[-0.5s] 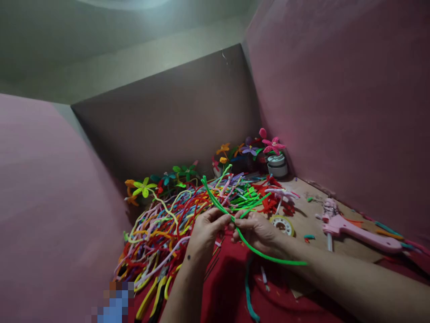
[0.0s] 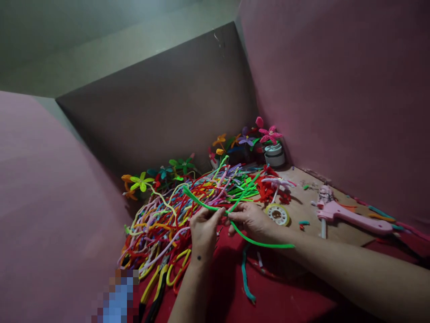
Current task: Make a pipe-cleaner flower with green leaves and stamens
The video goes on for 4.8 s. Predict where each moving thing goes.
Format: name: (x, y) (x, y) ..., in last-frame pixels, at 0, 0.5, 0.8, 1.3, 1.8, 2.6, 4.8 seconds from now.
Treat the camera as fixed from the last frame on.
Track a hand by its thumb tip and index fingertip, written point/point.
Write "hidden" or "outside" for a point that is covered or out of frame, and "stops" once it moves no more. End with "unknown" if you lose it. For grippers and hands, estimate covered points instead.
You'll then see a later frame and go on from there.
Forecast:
bunch of green pipe cleaners: (226, 214) (225, 214) (225, 212) (224, 209) (225, 210) (226, 209) (210, 224)
left hand: (225, 208)/(224, 211) (222, 208)/(221, 211) (219, 206)/(217, 205) (216, 205)/(217, 210) (213, 204)/(216, 206) (213, 204)/(216, 207) (201, 205)/(202, 209)
right hand: (228, 215)/(227, 215) (229, 214)/(232, 216) (230, 212)/(231, 214) (231, 211)/(234, 207) (231, 206)/(234, 206) (234, 201)/(230, 196) unknown

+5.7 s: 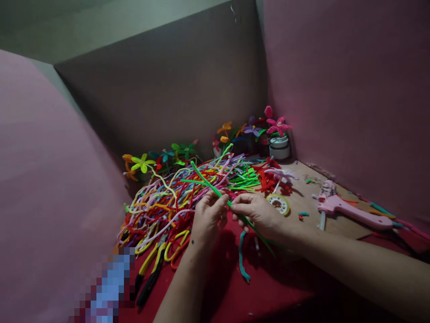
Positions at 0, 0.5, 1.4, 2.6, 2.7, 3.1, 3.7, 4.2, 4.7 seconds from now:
bunch of green pipe cleaners: (228, 204) (232, 200) (234, 202) (236, 215) (236, 216) (243, 216) (248, 216) (250, 217) (245, 215)
left hand: (226, 195)/(225, 194) (230, 197)/(224, 202) (231, 206)/(236, 205) (237, 214)/(232, 221) (238, 215)/(234, 222) (241, 220)/(243, 219) (250, 217)/(241, 229) (246, 223)/(251, 221) (247, 216)/(242, 222)
right hand: (230, 207)/(233, 210) (235, 204)/(236, 206) (239, 207)/(242, 211) (243, 220)/(242, 226) (244, 221)/(242, 226) (250, 219)/(250, 226) (259, 224)/(256, 230) (258, 220)/(259, 230) (255, 221)/(256, 232)

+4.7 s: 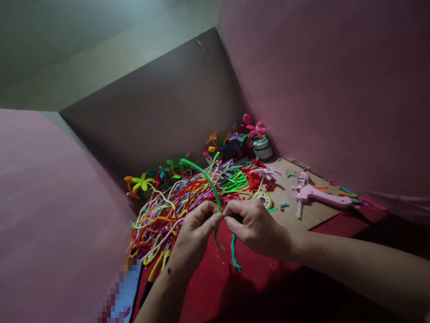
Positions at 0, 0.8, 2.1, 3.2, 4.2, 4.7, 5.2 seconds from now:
bunch of green pipe cleaners: (221, 214) (216, 203) (231, 226) (230, 220) (248, 195) (237, 211) (234, 216)
short teal pipe cleaner: (233, 249) (233, 249) (233, 249) hidden (224, 210) hidden hidden
left hand: (223, 214)/(220, 219) (216, 202)/(217, 207) (217, 205)/(218, 211) (215, 203)/(214, 205) (213, 219)/(213, 224) (212, 202)/(215, 202) (221, 199)/(219, 207)
right hand: (229, 217)/(230, 225) (220, 208)/(223, 212) (222, 208)/(222, 214) (215, 211)/(217, 218) (237, 178)/(234, 179) (225, 202)/(225, 208) (223, 213)/(226, 218)

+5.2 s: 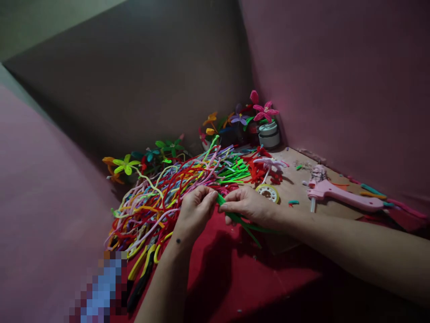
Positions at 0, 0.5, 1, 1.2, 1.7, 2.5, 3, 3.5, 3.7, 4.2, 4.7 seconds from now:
bunch of green pipe cleaners: (234, 214) (221, 208) (222, 207) (223, 208) (221, 205) (222, 208) (221, 215) (220, 213) (221, 212) (216, 208) (222, 213)
left hand: (218, 192)/(215, 201) (207, 190)/(206, 196) (215, 192)/(212, 207) (214, 193)/(212, 208) (211, 192)/(206, 204) (215, 197)/(212, 199) (214, 198)/(209, 205) (213, 199)/(209, 206) (214, 198)/(209, 207) (207, 196)/(202, 201) (220, 202)/(218, 206)
right hand: (220, 210)/(224, 216) (223, 214)/(222, 219) (220, 212)/(223, 219) (222, 215)/(224, 221) (224, 214)/(226, 219) (225, 216)/(227, 213) (223, 221)/(226, 223) (220, 224)/(230, 226) (224, 230)/(232, 230) (225, 217)/(230, 220) (219, 220)/(227, 235)

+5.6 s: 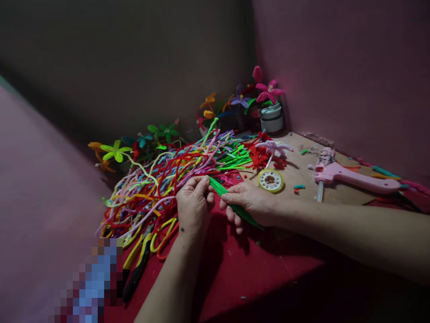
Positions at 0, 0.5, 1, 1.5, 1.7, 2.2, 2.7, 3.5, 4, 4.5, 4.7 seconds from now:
left hand: (212, 177)/(207, 181) (207, 178)/(202, 183) (218, 181)/(222, 185) (225, 184)/(220, 195) (224, 183)/(221, 191) (213, 179)/(210, 188) (207, 179)/(203, 181) (208, 180)/(206, 186) (220, 187)/(217, 191) (222, 187)/(219, 184) (221, 186)/(218, 185)
right hand: (222, 198)/(222, 207) (222, 203)/(223, 214) (224, 199)/(225, 211) (222, 200)/(219, 212) (224, 199)/(225, 211) (224, 202)/(226, 214) (226, 205)/(227, 215) (225, 203)/(227, 215) (225, 199)/(226, 209) stops

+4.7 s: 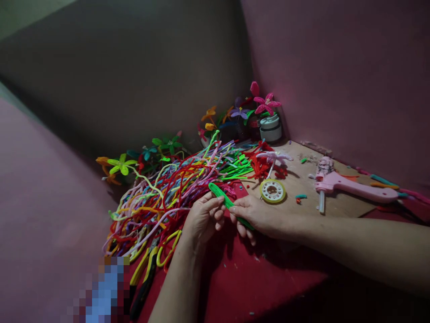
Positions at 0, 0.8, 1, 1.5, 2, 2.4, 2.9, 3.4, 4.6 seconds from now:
bunch of green pipe cleaners: (227, 202) (226, 204) (226, 204) (222, 205) (223, 197) (218, 196) (228, 203) (232, 206) (226, 199)
left hand: (225, 198)/(223, 197) (220, 198)/(221, 197) (217, 191)/(222, 189) (208, 188)/(209, 193) (230, 199)/(231, 204) (228, 194)/(223, 204) (225, 204)/(230, 198) (238, 215)/(240, 224) (224, 204)/(227, 207)
right hand: (231, 211)/(233, 222) (229, 211)/(232, 225) (229, 214)/(232, 226) (231, 215)/(232, 225) (230, 210)/(233, 219) (231, 207)/(231, 216) (235, 210)/(237, 216) (240, 217)/(248, 225) (234, 200)/(235, 207)

